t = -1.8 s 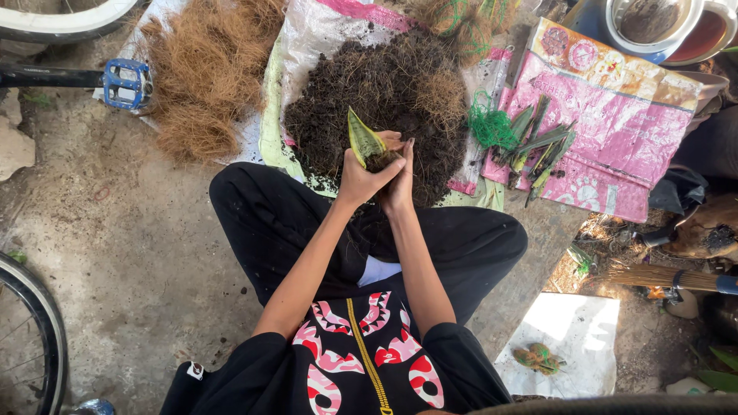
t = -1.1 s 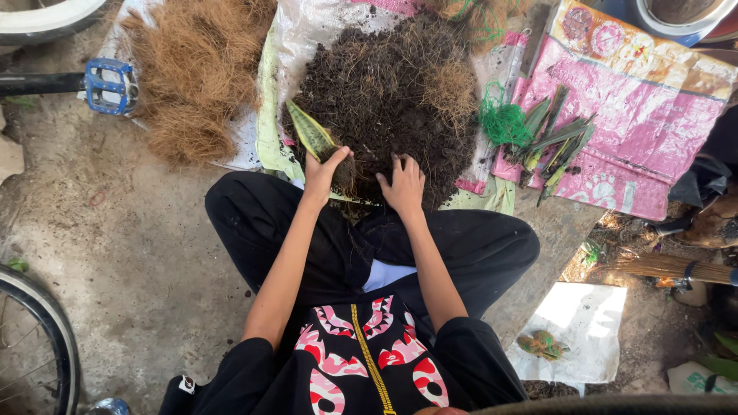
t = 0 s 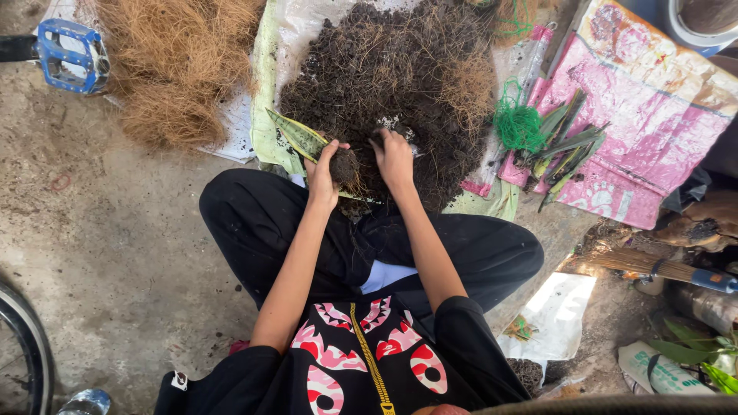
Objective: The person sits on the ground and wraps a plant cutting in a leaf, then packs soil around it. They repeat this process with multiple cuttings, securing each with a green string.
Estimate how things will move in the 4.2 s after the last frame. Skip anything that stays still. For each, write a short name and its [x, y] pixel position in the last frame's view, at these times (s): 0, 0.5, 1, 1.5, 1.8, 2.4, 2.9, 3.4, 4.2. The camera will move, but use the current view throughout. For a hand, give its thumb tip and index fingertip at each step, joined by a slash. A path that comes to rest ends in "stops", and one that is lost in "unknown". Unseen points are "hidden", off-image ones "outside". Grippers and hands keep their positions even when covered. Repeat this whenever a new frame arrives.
snake plant cutting with soil ball: [319, 149] [323, 144] [324, 130] [332, 131] [341, 131] [368, 129] [409, 166] [428, 198] [376, 133]
left hand: [333, 143]/[324, 134] [338, 143]/[313, 132] [339, 136]/[325, 125] [342, 133]/[350, 126] [348, 133]/[355, 134] [383, 146]/[367, 121] [435, 187]/[402, 163] [442, 206]/[433, 176] [407, 171]/[374, 142]
right hand: [375, 142]/[380, 131] [399, 132]/[402, 119] [383, 157]/[388, 139] [398, 159]/[401, 151] [404, 150]/[406, 139] [439, 178]/[447, 138] [449, 157]/[414, 138] [488, 188]/[433, 158] [427, 170]/[409, 139]

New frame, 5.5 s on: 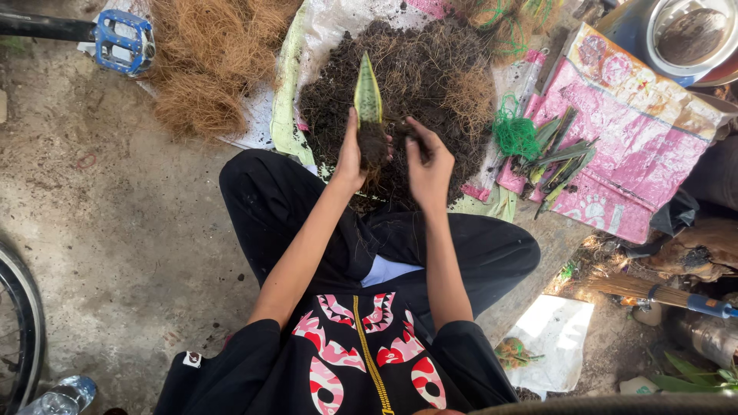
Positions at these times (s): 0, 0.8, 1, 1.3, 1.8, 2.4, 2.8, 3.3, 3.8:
snake plant cutting with soil ball: [370, 118] [408, 119] [430, 130] [423, 149] [369, 128] [325, 123] [335, 126] [343, 116] [359, 117]
left hand: [349, 113]/[381, 119] [423, 145]/[409, 121] [449, 163]/[432, 138] [446, 156]/[441, 135] [389, 129]/[379, 108] [337, 125]/[338, 119] [337, 117]/[345, 118] [361, 123]/[354, 116] [359, 117]/[352, 108]
right hand: [411, 143]/[411, 122] [449, 151]/[434, 132] [449, 152]/[427, 135] [437, 151]/[424, 139] [427, 146]/[411, 126] [383, 165]/[399, 140] [410, 158]/[411, 151] [394, 183]/[389, 168] [422, 150]/[420, 137]

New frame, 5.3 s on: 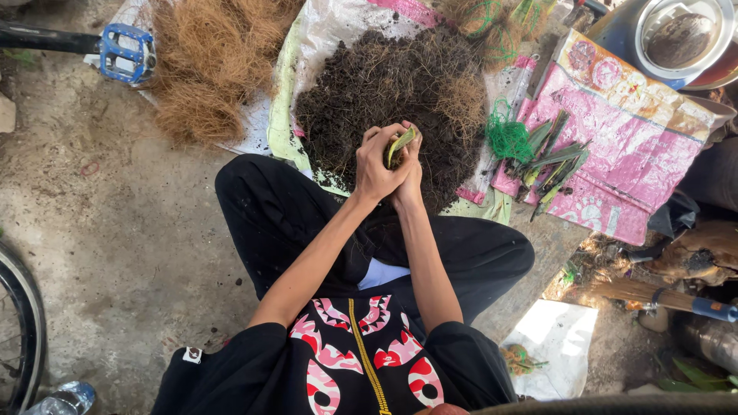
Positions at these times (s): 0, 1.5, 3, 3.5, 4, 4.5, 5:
snake plant cutting with soil ball: [397, 149] [331, 125] [349, 116] [373, 124] [378, 122] [423, 152] [410, 149]
left hand: [409, 150]/[405, 132] [349, 128]/[325, 110] [356, 126]/[357, 116] [364, 123]/[387, 127] [391, 129]/[379, 129] [434, 169]/[423, 142] [436, 161]/[418, 134]
right hand: [418, 138]/[403, 120] [379, 155]/[384, 139] [400, 154]/[400, 144] [385, 157]/[384, 133] [401, 157]/[413, 129] [447, 143]/[409, 127] [439, 147]/[416, 133]

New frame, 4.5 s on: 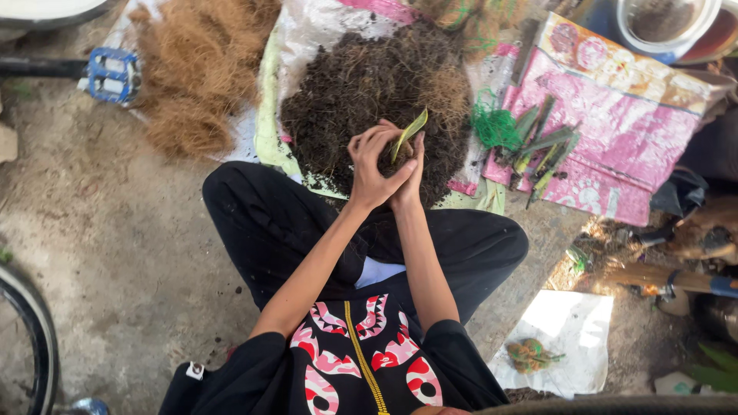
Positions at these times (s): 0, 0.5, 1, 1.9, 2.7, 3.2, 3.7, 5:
snake plant cutting with soil ball: [400, 146] [388, 145] [333, 123] [353, 128] [413, 146] [397, 142] [329, 133] [319, 134]
left hand: [411, 162]/[398, 137] [411, 153]/[392, 129] [352, 142]/[342, 124] [353, 132]/[363, 125] [420, 172]/[409, 145] [408, 162]/[397, 149] [345, 145]/[325, 120] [332, 135]/[327, 125]
right hand: [422, 137]/[386, 124] [417, 142]/[395, 130] [382, 163]/[397, 141] [388, 146]/[391, 133] [433, 153]/[409, 142] [418, 150]/[396, 136] [379, 159]/[387, 149] [388, 180]/[398, 167]

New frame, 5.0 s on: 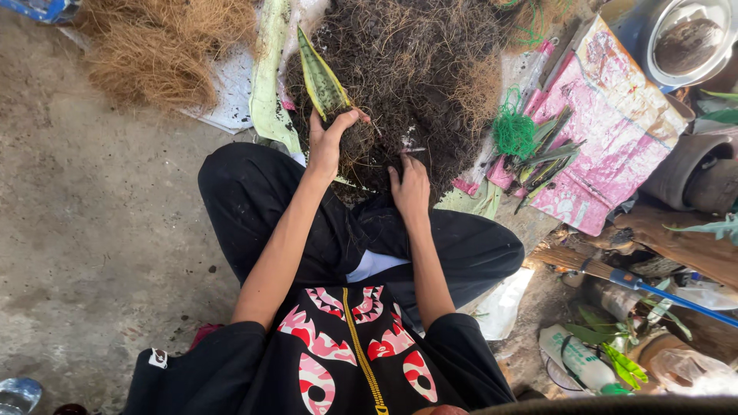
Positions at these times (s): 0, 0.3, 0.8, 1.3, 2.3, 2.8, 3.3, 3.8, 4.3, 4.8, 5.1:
snake plant cutting with soil ball: [334, 106] [336, 104] [339, 104] [343, 104] [337, 104] [333, 106] [340, 103] [355, 110] [424, 170] [370, 137] [356, 127]
left hand: [352, 113]/[344, 96] [353, 115]/[343, 97] [356, 114]/[349, 99] [359, 114]/[350, 98] [354, 115]/[347, 100] [350, 115]/[348, 100] [361, 113]/[351, 102] [386, 125]/[372, 112] [446, 189]/[439, 168] [399, 150]/[382, 137] [380, 145]/[363, 125]
right hand: [392, 167]/[404, 154] [371, 154]/[393, 137] [373, 167]/[378, 154] [414, 137]/[414, 134] [384, 151]/[392, 131] [395, 140]/[398, 125] [411, 142]/[413, 130] [411, 163]/[428, 137] [450, 158]/[420, 139] [410, 154]/[403, 144] [380, 171]/[394, 156]

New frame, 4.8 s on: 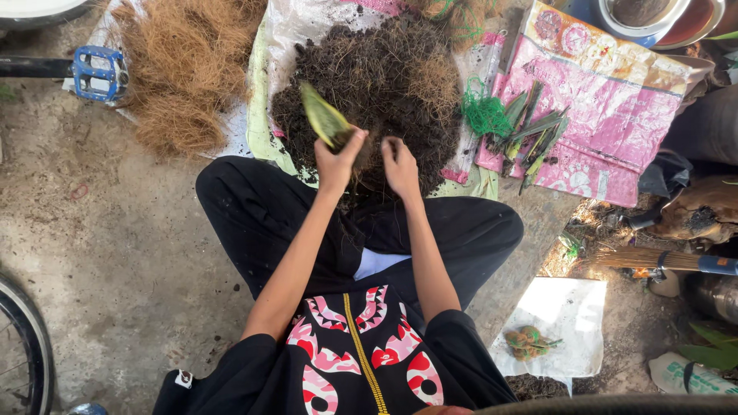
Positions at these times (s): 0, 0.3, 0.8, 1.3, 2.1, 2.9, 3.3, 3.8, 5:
snake plant cutting with soil ball: [336, 130] [326, 128] [332, 124] [337, 119] [372, 146] [316, 128] [312, 130] [289, 134] [299, 129]
left hand: [361, 134]/[349, 130] [346, 135]/[336, 127] [335, 119]/[343, 121] [349, 121]/[350, 120] [386, 147]/[373, 138] [337, 141]/[312, 112] [331, 142]/[309, 117] [302, 135]/[288, 125] [296, 128]/[305, 123]
right hand: [387, 146]/[385, 142] [376, 174]/[386, 158] [390, 144]/[392, 135] [368, 149]/[372, 115] [390, 133]/[380, 122] [354, 177]/[400, 154] [360, 172]/[385, 156] [394, 146]/[400, 141] [377, 124]/[378, 112]

